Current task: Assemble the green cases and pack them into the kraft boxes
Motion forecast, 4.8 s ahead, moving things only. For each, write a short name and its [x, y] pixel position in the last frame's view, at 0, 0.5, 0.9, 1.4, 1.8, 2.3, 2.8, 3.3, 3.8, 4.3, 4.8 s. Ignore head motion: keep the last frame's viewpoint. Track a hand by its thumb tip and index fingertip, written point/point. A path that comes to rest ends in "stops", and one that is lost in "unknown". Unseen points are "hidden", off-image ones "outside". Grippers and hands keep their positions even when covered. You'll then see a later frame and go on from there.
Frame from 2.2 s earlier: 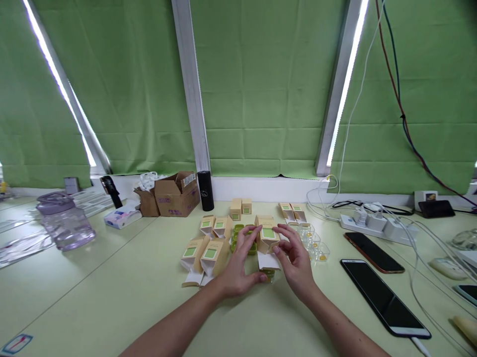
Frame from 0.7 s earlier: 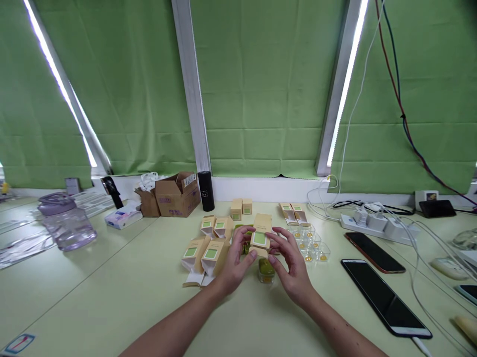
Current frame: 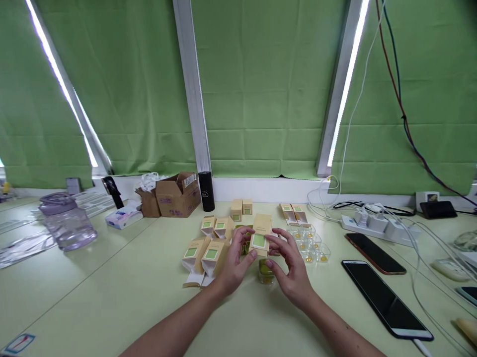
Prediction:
kraft box with green label: [261, 238] [262, 235] [262, 235] [262, 235] [262, 234] [263, 225] [255, 227] [247, 230] [257, 242] [255, 262] [255, 263]
clear case with green lid: [266, 272] [266, 272] [266, 272] [266, 272] [266, 272] [266, 272] [266, 272] [266, 270] [273, 263] stops
left hand: [258, 250]/[254, 232] [262, 253]/[257, 233] [263, 252]/[257, 234] [263, 250]/[257, 234] [262, 248]/[256, 235] [259, 251]/[258, 228] [253, 242]/[244, 222] [247, 233]/[238, 223] [256, 248]/[253, 230] [250, 271]/[252, 247] [251, 258]/[257, 258]
right hand: [269, 258]/[266, 238] [269, 254]/[267, 236] [271, 253]/[268, 237] [271, 252]/[267, 238] [271, 251]/[266, 239] [267, 256]/[264, 236] [269, 261]/[264, 236] [269, 270]/[260, 263] [275, 268]/[271, 258] stops

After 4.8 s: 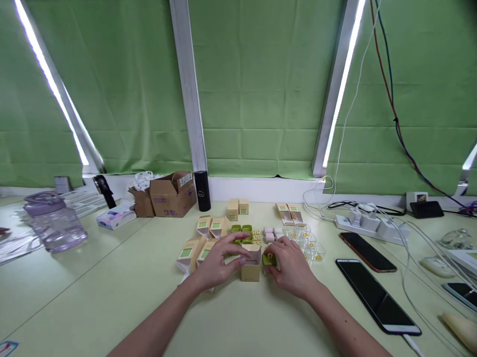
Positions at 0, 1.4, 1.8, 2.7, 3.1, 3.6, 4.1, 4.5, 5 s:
kraft box with green label: [250, 264] [255, 271] stops
clear case with green lid: [269, 263] [271, 241] [259, 250] [258, 258] [257, 263] [255, 266] stops
left hand: [246, 258]/[252, 259] [248, 257]/[251, 239] stops
right hand: [271, 266]/[266, 259] [276, 247]/[275, 231] [267, 257]/[262, 240] [263, 266]/[260, 252] [262, 270]/[261, 263] [263, 260]/[259, 263] [261, 260]/[258, 264] [263, 259]/[259, 263] [272, 246]/[268, 247]

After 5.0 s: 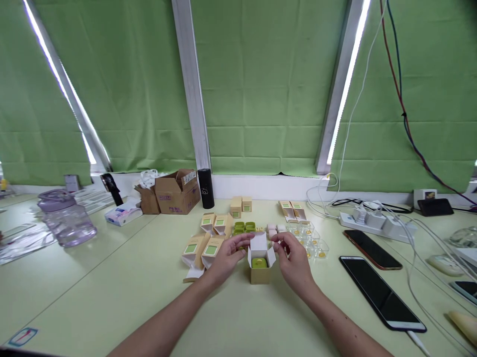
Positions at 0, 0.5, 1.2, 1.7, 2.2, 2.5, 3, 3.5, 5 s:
left hand: [252, 252]/[255, 236] [258, 253]/[256, 239] [261, 257]/[255, 240] [261, 257]/[256, 239] [259, 257]/[254, 238] [260, 257]/[253, 240] [258, 258]/[256, 253] [257, 259]/[254, 255] [257, 254]/[258, 250]
right hand: [276, 242]/[271, 243] [273, 249]/[272, 239] [271, 252]/[272, 239] [264, 253]/[268, 241] [262, 254]/[266, 241] [262, 255]/[265, 242] [263, 254]/[265, 242] [269, 252]/[267, 242] [267, 265]/[264, 266]

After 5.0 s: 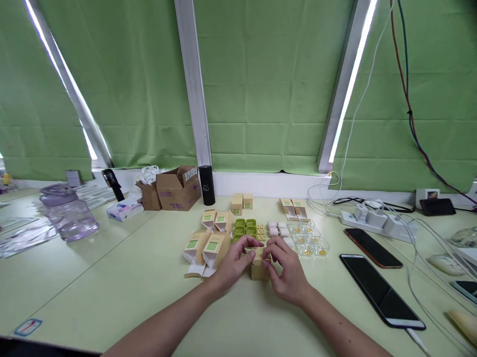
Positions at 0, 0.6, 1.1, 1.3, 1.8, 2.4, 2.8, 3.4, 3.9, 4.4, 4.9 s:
kraft box with green label: [259, 265] [259, 265] [259, 265] [260, 265] [260, 262] [261, 258] [263, 258] [267, 258] [257, 203] [251, 207] [251, 205]
left hand: [259, 251]/[259, 247] [259, 253]/[260, 247] [258, 257]/[260, 247] [258, 257]/[260, 246] [258, 251]/[259, 242] [250, 243]/[251, 240] [249, 244]/[250, 241] [264, 266]/[274, 243] [252, 206]/[261, 190] [252, 207]/[255, 198] [252, 216]/[257, 205]
right hand: [268, 262]/[265, 263] [268, 263]/[265, 266] [268, 265]/[268, 271] [269, 267]/[266, 268] [273, 261]/[265, 245] [279, 253]/[269, 238] [281, 264]/[276, 261] [278, 264]/[275, 261] stops

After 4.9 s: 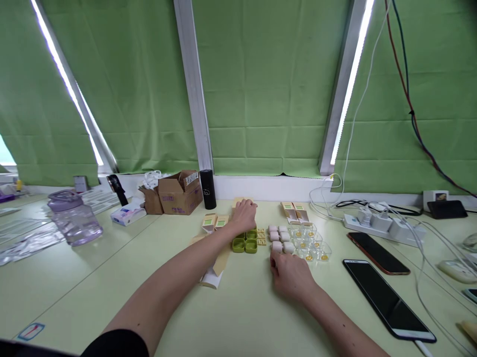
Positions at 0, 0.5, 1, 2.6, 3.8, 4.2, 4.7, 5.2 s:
green square lid: [251, 246] [251, 246] [251, 246] [251, 246] [264, 247] [266, 246] [263, 242] [268, 243]
left hand: [252, 220]/[257, 209] [257, 220]/[255, 214] [257, 219]/[255, 212] [243, 251]/[246, 258] [256, 254]/[258, 261] [253, 252]/[264, 243] [256, 247]/[260, 235] [262, 248]/[265, 253]
right hand: [278, 268]/[275, 269] [278, 268]/[275, 269] [277, 267]/[275, 269] [275, 269]/[274, 269] [272, 258]/[267, 240] [268, 254]/[268, 238] [268, 251]/[271, 230] [268, 252]/[269, 237]

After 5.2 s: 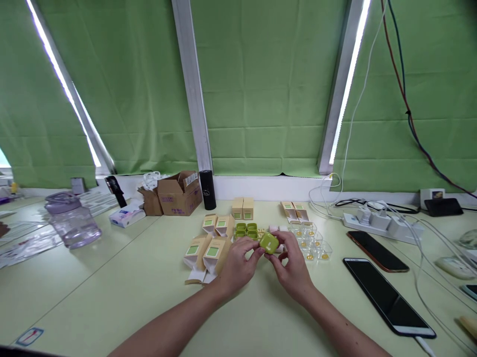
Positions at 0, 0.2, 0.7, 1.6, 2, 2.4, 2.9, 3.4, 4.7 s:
green square lid: [269, 243] [268, 243] [266, 246] [250, 233] [250, 236] [250, 237] [251, 237] [258, 242] [262, 245]
small gold clip: hidden hidden hidden [261, 243] [261, 243] [262, 244] [261, 259] [275, 239] [271, 246]
left hand: [264, 247]/[266, 253] [261, 248]/[263, 240] [258, 254]/[272, 238] [251, 242]/[246, 227] [253, 247]/[247, 231] [254, 245]/[247, 231] [255, 245]/[248, 230] [262, 252]/[256, 236] [267, 255]/[263, 236]
right hand: [270, 252]/[270, 236] [269, 253]/[269, 237] [266, 256]/[266, 240] [276, 266]/[265, 259] [269, 259]/[264, 254] [269, 254]/[265, 255] [270, 257]/[260, 259] [279, 234]/[278, 244] [272, 249]/[269, 245]

